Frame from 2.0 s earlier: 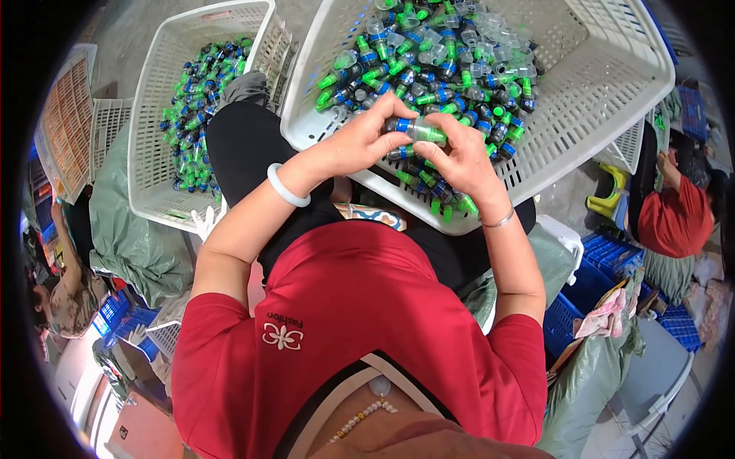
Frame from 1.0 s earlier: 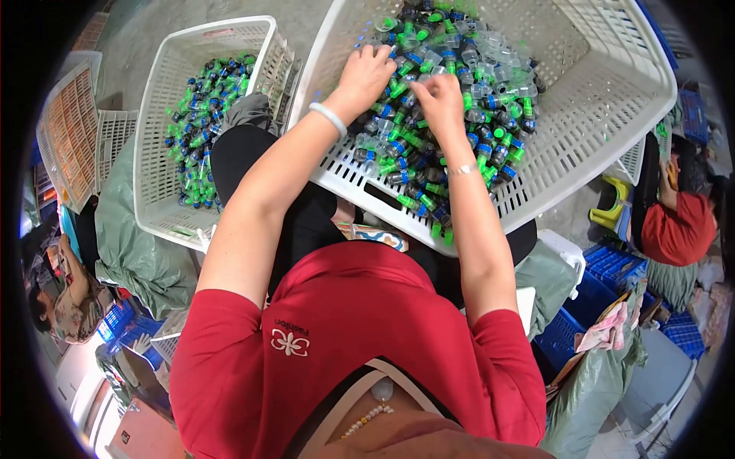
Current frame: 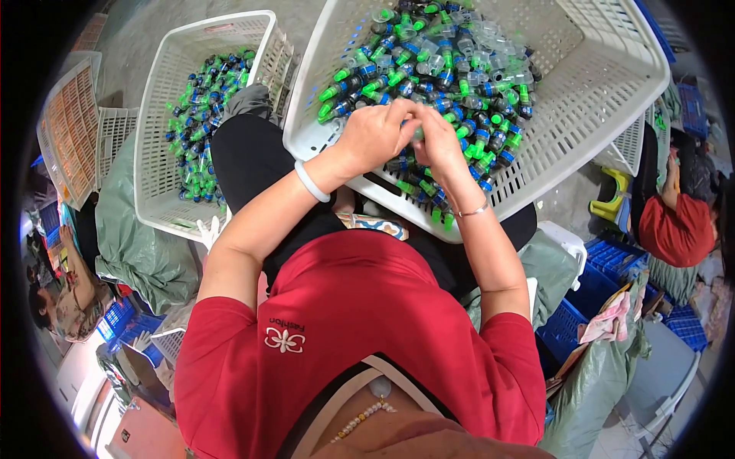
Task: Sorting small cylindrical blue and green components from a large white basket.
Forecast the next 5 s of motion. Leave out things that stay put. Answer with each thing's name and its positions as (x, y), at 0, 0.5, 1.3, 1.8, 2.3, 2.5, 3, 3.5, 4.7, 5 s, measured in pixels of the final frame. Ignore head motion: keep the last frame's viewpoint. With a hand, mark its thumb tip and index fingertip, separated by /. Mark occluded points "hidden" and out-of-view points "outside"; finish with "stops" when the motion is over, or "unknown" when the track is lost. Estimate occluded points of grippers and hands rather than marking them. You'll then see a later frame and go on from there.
blue and green cylindrical component: (407, 124) (373, 139) hidden hidden hidden hidden hidden hidden hidden hidden
clear plastic cap: (417, 131) (384, 142) hidden hidden hidden hidden hidden hidden hidden hidden
blue and green cylindrical component: hidden hidden (380, 72) (392, 101) (390, 121) (386, 137) hidden hidden hidden hidden
clear plastic cap: hidden hidden (425, 84) (409, 102) (404, 122) (399, 138) hidden hidden hidden hidden
blue and green cylindrical component: hidden hidden hidden hidden hidden hidden hidden (369, 57) (382, 151) (389, 150)
clear plastic cap: hidden hidden hidden hidden hidden hidden hidden (415, 131) (399, 151) (404, 153)
left hand: (417, 120)/(411, 106) (369, 115)/(370, 105) (388, 90)/(385, 75) (396, 110)/(389, 94) (387, 132)/(383, 112) (383, 150)/(383, 128) (287, 103)/(283, 86) (363, 79)/(366, 66) (385, 164)/(381, 141) (387, 162)/(386, 139)
right hand: (418, 109)/(409, 120) (371, 156)/(381, 131) (414, 87)/(428, 83) (421, 96)/(423, 90) (396, 134)/(401, 114) (390, 149)/(394, 125) (361, 65)/(373, 52) (426, 133)/(426, 130) (396, 160)/(399, 140) (403, 152)/(405, 140)

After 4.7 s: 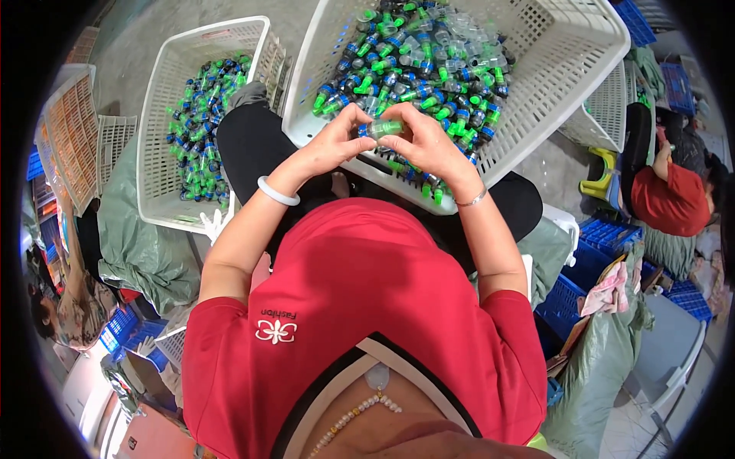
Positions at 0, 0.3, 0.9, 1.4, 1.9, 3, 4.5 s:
blue and green cylindrical component: (372, 130) (378, 129) (372, 148) hidden hidden hidden hidden
clear plastic cap: (387, 129) (392, 130) (381, 148) hidden hidden hidden hidden
blue and green cylindrical component: hidden hidden hidden hidden (318, 152) (269, 131) hidden
clear plastic cap: hidden hidden hidden hidden (332, 154) (279, 126) hidden
left hand: (375, 141)/(370, 123) (377, 140)/(375, 119) (367, 164)/(373, 138) (205, 121)/(195, 118) (321, 157)/(324, 140) (273, 142)/(264, 126) (408, 128)/(405, 113)
right hand: (384, 136)/(386, 119) (390, 129)/(392, 119) (386, 132)/(389, 161) (376, 114)/(366, 105) (330, 164)/(346, 152) (330, 131)/(340, 133) (434, 110)/(433, 114)

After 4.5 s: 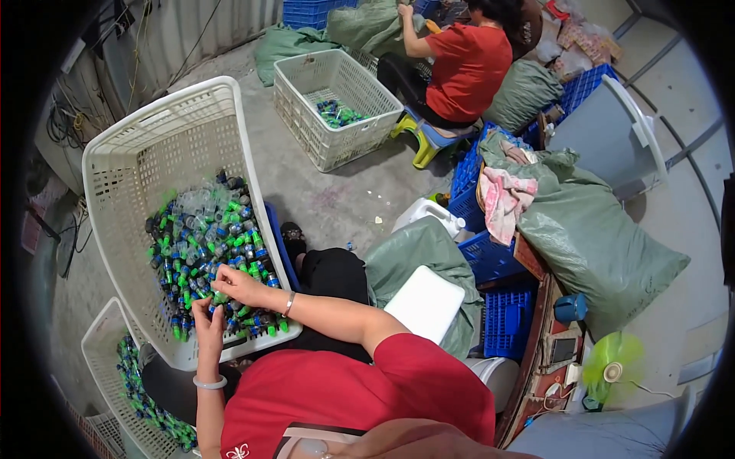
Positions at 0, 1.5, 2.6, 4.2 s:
blue and green cylindrical component: (216, 302) (206, 322) hidden hidden
left hand: (218, 307)/(210, 300) (206, 329)/(197, 313) (229, 224)/(221, 204) (206, 342)/(207, 332)
right hand: (215, 284)/(220, 284) (205, 310)/(222, 320) (234, 295)/(231, 279) (199, 307)/(189, 299)

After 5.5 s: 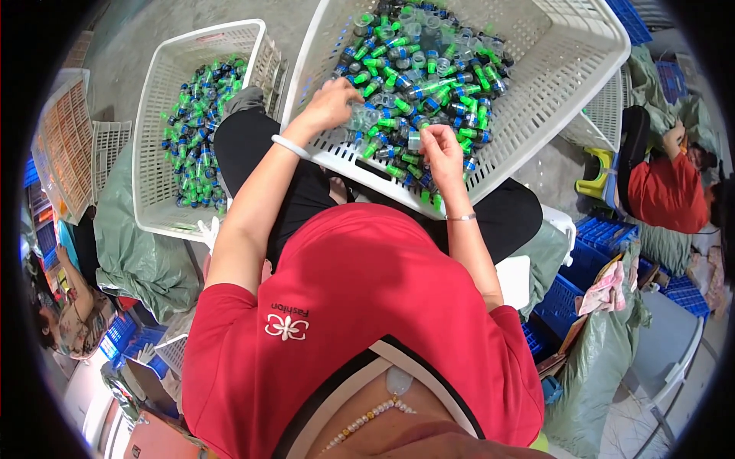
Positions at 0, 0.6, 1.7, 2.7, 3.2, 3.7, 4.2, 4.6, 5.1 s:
blue and green cylindrical component: hidden (361, 79) (410, 121) (389, 166) (257, 108) hidden hidden hidden hidden
clear plastic cap: (416, 140) (412, 146) (428, 122) (403, 172) (271, 102) hidden hidden hidden hidden
clear plastic cap: hidden hidden hidden hidden hidden hidden (361, 131) (400, 156) (427, 170)
left hand: (352, 109)/(352, 101) (356, 94)/(367, 76) (405, 125)/(409, 115) (387, 175)/(392, 161) (261, 120)/(252, 104) (327, 124)/(330, 115) (370, 133)/(366, 119) (392, 151)/(389, 154) (354, 85)/(351, 76)
right hand: (424, 134)/(423, 134) (414, 144)/(415, 144) (439, 117)/(441, 123) (399, 183)/(407, 169) (482, 190)/(463, 208) (605, 408)/(593, 390) (512, 311)/(506, 293) (404, 159)/(404, 144) (440, 161)/(428, 160)

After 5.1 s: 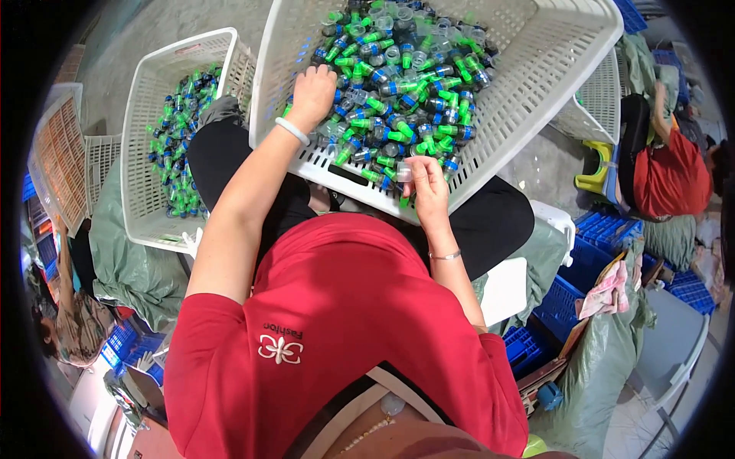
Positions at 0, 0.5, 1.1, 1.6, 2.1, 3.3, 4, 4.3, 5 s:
blue and green cylindrical component: (322, 71) (344, 114) (358, 150) (364, 181) (208, 125) hidden hidden hidden hidden
clear plastic cap: (404, 172) (366, 140) (366, 153) (374, 183) (218, 122) hidden hidden hidden hidden
blue and green cylindrical component: hidden hidden hidden hidden hidden (351, 93) (376, 149) (372, 184) hidden
clear plastic cap: hidden hidden hidden hidden hidden (422, 127) (391, 148) (386, 185) hidden
left hand: (330, 86)/(326, 78) (336, 101)/(351, 102) (358, 119)/(357, 105) (360, 152)/(364, 134) (199, 122)/(189, 113) (350, 100)/(347, 74) (379, 161)/(373, 137) (365, 196)/(371, 173) (222, 129)/(211, 115)
right hand: (417, 163)/(406, 161) (375, 132)/(378, 133) (368, 136)/(374, 136) (359, 190)/(375, 175) (340, 117)/(350, 98) (417, 122)/(424, 114) (386, 131)/(391, 136) (374, 191)/(380, 177) (322, 131)/(328, 116)

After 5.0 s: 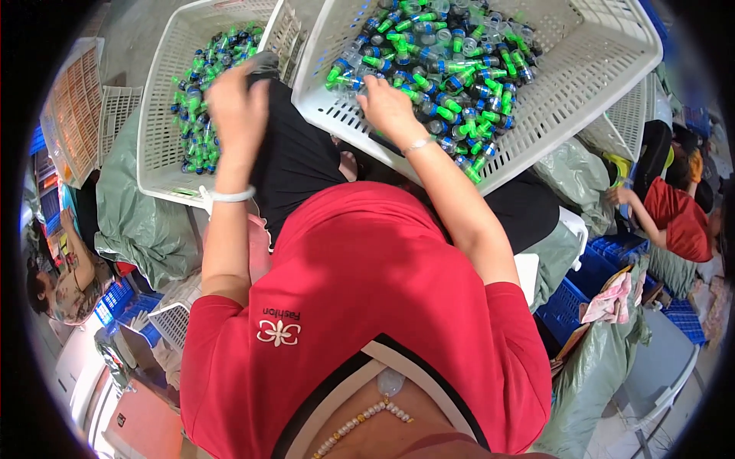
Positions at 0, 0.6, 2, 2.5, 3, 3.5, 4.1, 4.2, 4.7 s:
blue and green cylindrical component: hidden (379, 59) (415, 126) (369, 122) hidden hidden hidden hidden hidden
clear plastic cap: hidden (436, 120) (431, 131) (383, 122) hidden hidden hidden hidden hidden
blue and green cylindrical component: hidden hidden hidden hidden hidden (359, 61) (404, 100) (400, 102) (390, 102)
clear plastic cap: hidden hidden hidden hidden (368, 70) (426, 89) (418, 98) (415, 101) (406, 102)
left hand: (261, 82)/(252, 66) (383, 75)/(389, 64) (406, 136)/(416, 115) (360, 135)/(361, 112) (340, 98)/(343, 86) (353, 77)/(356, 68) (394, 104)/(393, 90) (402, 111)/(399, 92) (391, 112)/(386, 93)
right hand: (360, 99)/(368, 86) (435, 114)/(441, 110) (419, 130)/(424, 120) (371, 127)/(373, 117) (368, 75)/(374, 66) (440, 83)/(433, 85) (432, 77)/(432, 79) (426, 78)/(429, 83) (404, 101)/(414, 104)

